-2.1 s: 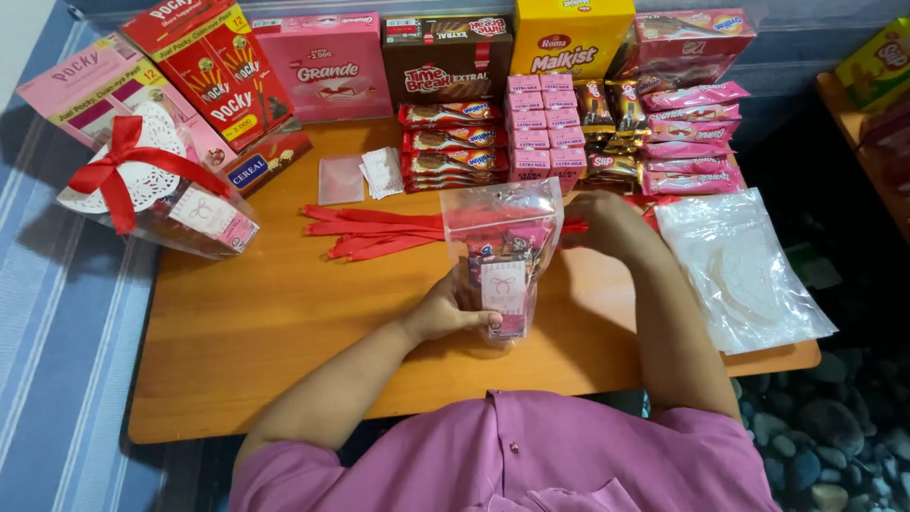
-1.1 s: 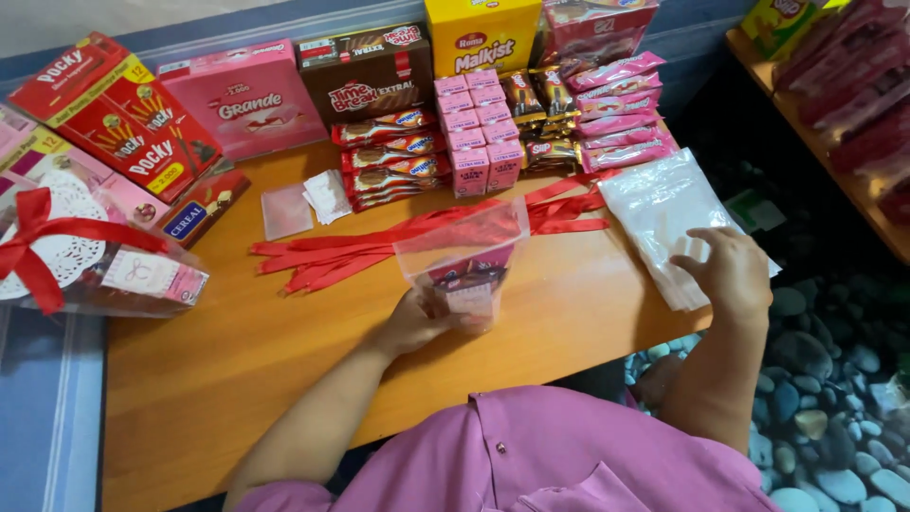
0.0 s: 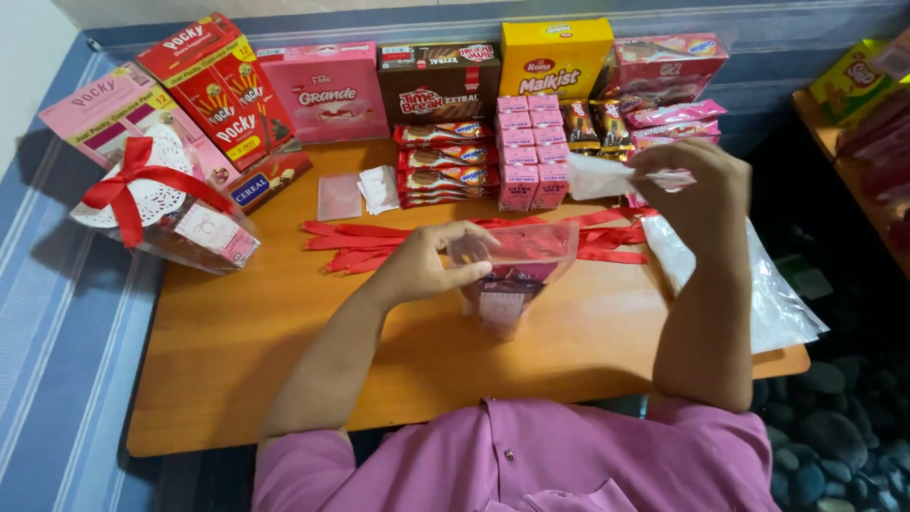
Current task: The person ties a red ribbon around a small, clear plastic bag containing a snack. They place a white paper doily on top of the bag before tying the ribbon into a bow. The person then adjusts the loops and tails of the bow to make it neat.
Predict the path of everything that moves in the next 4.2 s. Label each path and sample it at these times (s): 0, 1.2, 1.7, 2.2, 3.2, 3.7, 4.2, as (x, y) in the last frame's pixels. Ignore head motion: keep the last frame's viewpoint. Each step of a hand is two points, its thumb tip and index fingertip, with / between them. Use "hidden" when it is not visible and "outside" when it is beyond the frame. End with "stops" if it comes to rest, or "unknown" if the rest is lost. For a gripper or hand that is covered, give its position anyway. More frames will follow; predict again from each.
clear plastic bag filled with snacks: (512, 277) (500, 278) (504, 276) (508, 282) (502, 254) stops
white paper doily: (614, 176) (501, 244) (512, 248) (515, 259) (507, 213) stops
left hand: (488, 268)/(496, 252) (484, 262)/(480, 217) (472, 280)/(474, 183) (487, 244)/(484, 210) (484, 221)/(474, 206) (486, 222)/(474, 210) (487, 231)/(478, 212)
right hand: (628, 173)/(635, 165) (539, 300)/(522, 255) (551, 250)/(536, 210) (546, 260)/(527, 222) (541, 214)/(528, 169) (567, 203)/(558, 191) (549, 228)/(541, 216)

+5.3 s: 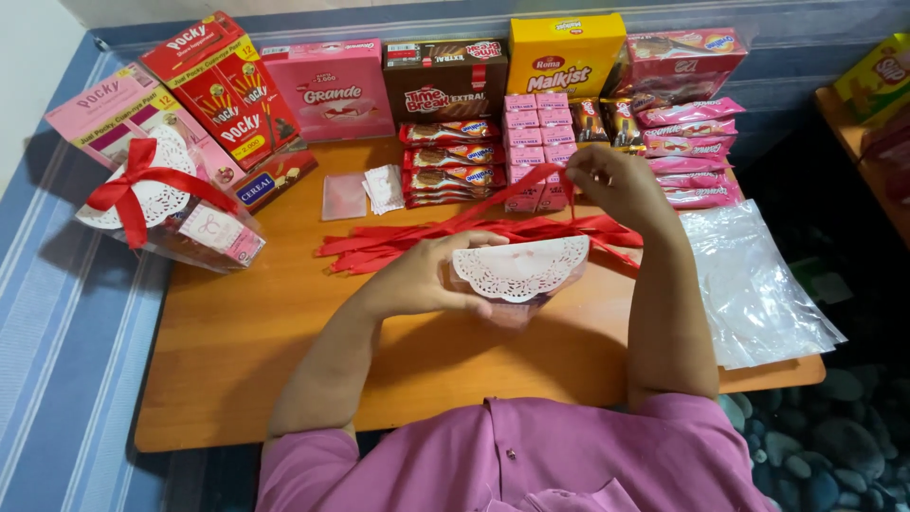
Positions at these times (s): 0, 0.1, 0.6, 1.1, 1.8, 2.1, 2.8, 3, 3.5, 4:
clear plastic bag filled with snacks: (513, 293) (515, 294) (501, 308) stops
red satin ribbon: (540, 174) (552, 156) (522, 174) (532, 150) (543, 239) (485, 267) (495, 262) (492, 263) (520, 261) (535, 269)
left hand: (489, 320)/(502, 241) (476, 337)/(501, 234) (505, 229)/(506, 166) (376, 196)/(380, 185) (476, 271)/(465, 253) (488, 282)/(482, 261) (496, 272)/(484, 263) (494, 268)/(484, 240) (513, 268)/(507, 262) (521, 283)/(516, 262)
right hand: (572, 178)/(569, 166) (580, 161)/(580, 147) (551, 167)/(543, 164) (718, 98)/(722, 102) (648, 196)/(646, 173) (502, 275)/(504, 237) (510, 255)/(507, 246) (509, 259)/(507, 255) (528, 255)/(524, 262) (549, 249)/(553, 260)

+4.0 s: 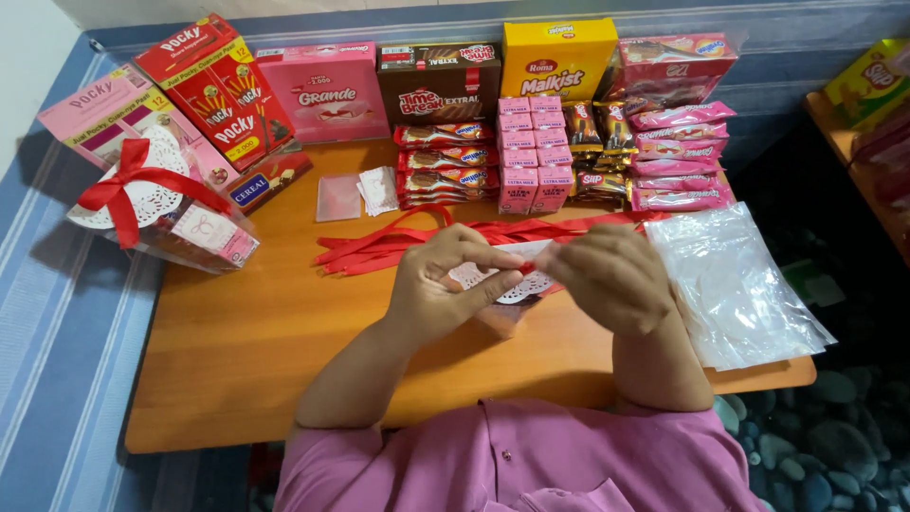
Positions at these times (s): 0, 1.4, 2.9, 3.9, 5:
white paper doily: (515, 277) (526, 271) (537, 269) (508, 267) (512, 267)
red satin ribbon: (529, 266) (517, 251) (517, 246) (523, 291) (522, 261)
left hand: (515, 280)/(511, 259) (513, 254)/(512, 247) (515, 251)/(510, 246) (514, 500)/(515, 497) (492, 258)/(494, 236)
right hand: (542, 246)/(547, 257) (520, 247)/(516, 252) (566, 212)/(532, 235) (542, 250)/(563, 244) (525, 208)/(515, 200)

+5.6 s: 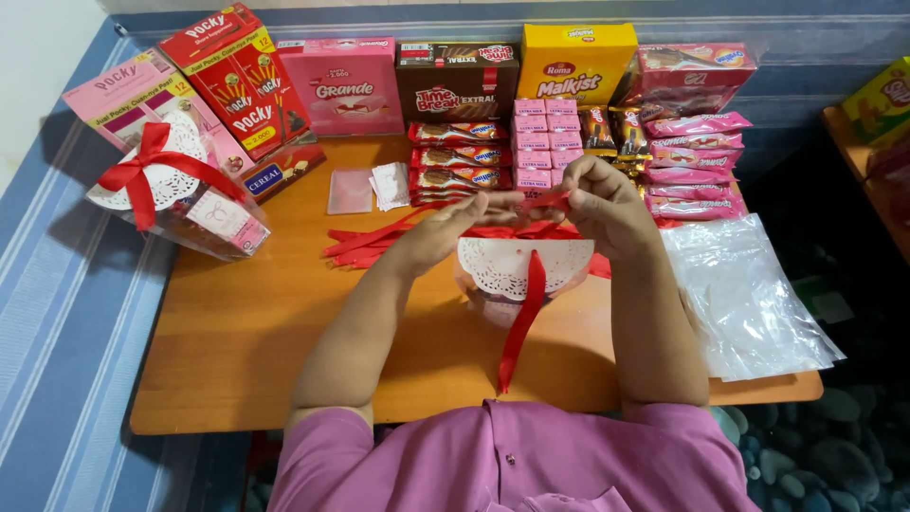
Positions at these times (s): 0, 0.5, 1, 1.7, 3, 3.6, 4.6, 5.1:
left hand: (484, 191)/(522, 197) (441, 189)/(449, 199) (396, 171)/(394, 164) (485, 207)/(483, 194) (494, 194)/(498, 181) (496, 194)/(494, 187) (516, 258)/(511, 246) (515, 255)/(514, 248)
right hand: (570, 194)/(571, 186) (552, 203)/(557, 183) (552, 203)/(541, 194) (514, 208)/(516, 193) (509, 198)/(506, 183) (502, 198)/(504, 189) (523, 242)/(522, 243) (523, 254)/(520, 251)

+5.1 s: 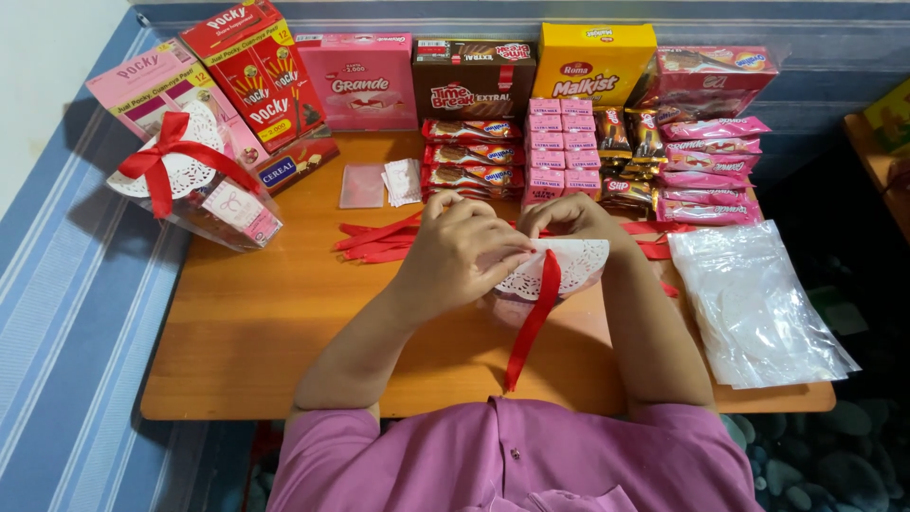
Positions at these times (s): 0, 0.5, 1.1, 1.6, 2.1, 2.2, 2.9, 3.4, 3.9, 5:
clear plastic bag filled with snacks: (526, 297) (527, 297) (528, 299) (549, 292) (522, 294) stops
white paper doily: (543, 267) (551, 268) (555, 269) (563, 267) (535, 265) stops
left hand: (528, 255)/(528, 248) (534, 249)/(527, 248) (533, 245)/(523, 240) (543, 318)/(532, 301) (462, 487)/(472, 478) outside/(458, 508) (508, 265)/(524, 248) (525, 264)/(532, 256) (533, 287)/(538, 282) (516, 258)/(517, 245)
right hand: (535, 254)/(532, 251) (533, 254)/(533, 250) (635, 232)/(564, 237) (569, 249)/(582, 245) (568, 247)/(582, 242) (568, 247)/(581, 241) (559, 256)/(560, 239) (555, 256)/(552, 254) (569, 260)/(563, 260) (534, 244)/(533, 251)

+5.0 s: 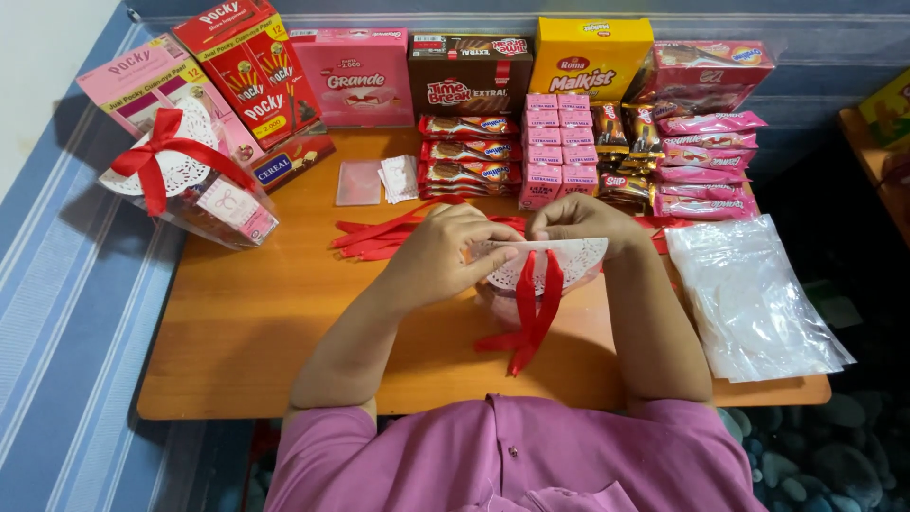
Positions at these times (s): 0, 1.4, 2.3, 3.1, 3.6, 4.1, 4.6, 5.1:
left hand: (514, 256)/(515, 243) (524, 258)/(520, 254) (528, 293)/(536, 287) (548, 272)/(549, 255) (522, 250)/(546, 221) (514, 247)/(526, 239) (481, 252)/(479, 249) (457, 263)/(456, 258)
right hand: (532, 242)/(531, 250) (552, 255)/(551, 254) (575, 298)/(564, 293) (557, 284)/(562, 275) (548, 250)/(566, 255) (560, 266)/(563, 251) (595, 256)/(599, 248) (610, 247)/(617, 240)

